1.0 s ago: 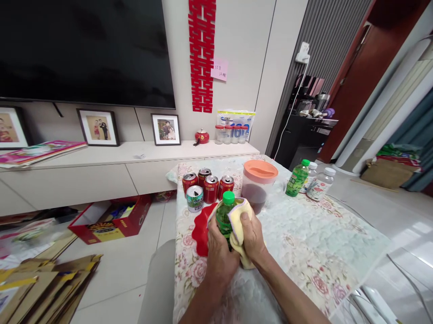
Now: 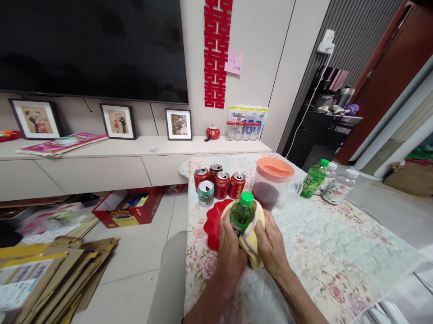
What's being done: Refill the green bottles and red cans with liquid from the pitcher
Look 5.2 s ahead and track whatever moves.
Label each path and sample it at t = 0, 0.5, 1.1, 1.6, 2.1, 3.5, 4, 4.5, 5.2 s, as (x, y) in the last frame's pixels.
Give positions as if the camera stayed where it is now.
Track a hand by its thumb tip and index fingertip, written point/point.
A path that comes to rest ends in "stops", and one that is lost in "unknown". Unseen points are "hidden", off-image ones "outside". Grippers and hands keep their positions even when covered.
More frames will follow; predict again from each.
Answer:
green plastic bottle: (242, 218) (237, 214) (242, 210) (237, 211) (236, 212) (237, 211) (236, 213) (242, 194) (297, 205)
left hand: (245, 232)/(230, 208) (239, 230)/(226, 208) (239, 228)/(232, 211) (231, 232)/(226, 211) (235, 230)/(230, 215) (239, 232)/(234, 221) (231, 234)/(227, 207) (243, 212)/(238, 188) (260, 237)/(265, 211)
right hand: (255, 219)/(248, 207) (249, 229)/(249, 237) (251, 217)/(254, 202) (245, 228)/(246, 235) (255, 217)/(253, 203) (250, 225)/(246, 230) (244, 231)/(243, 235) (256, 227)/(250, 222) (323, 188)/(328, 182)

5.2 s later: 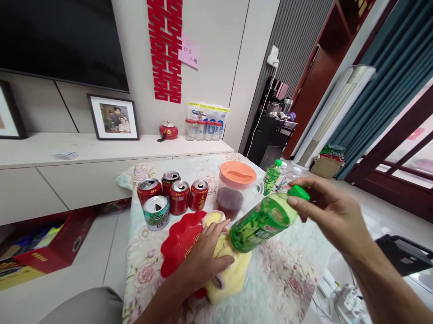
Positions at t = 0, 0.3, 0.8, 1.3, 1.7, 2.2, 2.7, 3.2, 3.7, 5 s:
green plastic bottle: (265, 222) (291, 201) (283, 185) (281, 183) (276, 183) stops
yellow cloth: (229, 261) (224, 256) (223, 248) (221, 243) (216, 249) (238, 251) (272, 247) (256, 239) stops
red drink can: (198, 195) (198, 195) (198, 195) (198, 195) (198, 195) (198, 195) (198, 195) (198, 195) (197, 193) (203, 235)
left hand: (228, 258)/(232, 223) (220, 240)/(220, 242) (207, 226)/(208, 227) (208, 226)/(207, 229) (209, 233)/(212, 230) (202, 237)/(208, 228) (181, 238)/(195, 230) (176, 241)/(185, 234) (177, 235)/(183, 228) (206, 246)/(202, 217)
right hand: (287, 198)/(290, 189) (301, 177)/(305, 174) (290, 168)/(294, 169) (289, 166)/(293, 165) (252, 244)/(246, 220) (265, 243)/(253, 235) (285, 231)/(278, 225) (200, 204)/(197, 184) (197, 192)/(198, 172) (264, 191)/(266, 186)

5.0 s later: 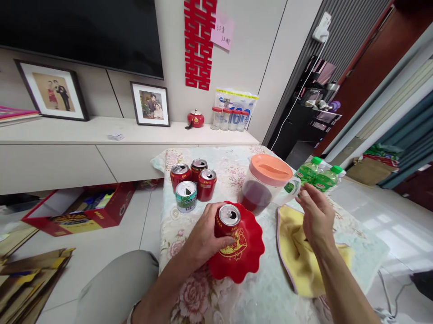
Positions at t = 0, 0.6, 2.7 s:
clear pitcher with orange lid: (265, 183) (265, 183) (281, 236)
right hand: (301, 191)/(302, 186) (295, 180)/(298, 197) (306, 208)/(326, 223)

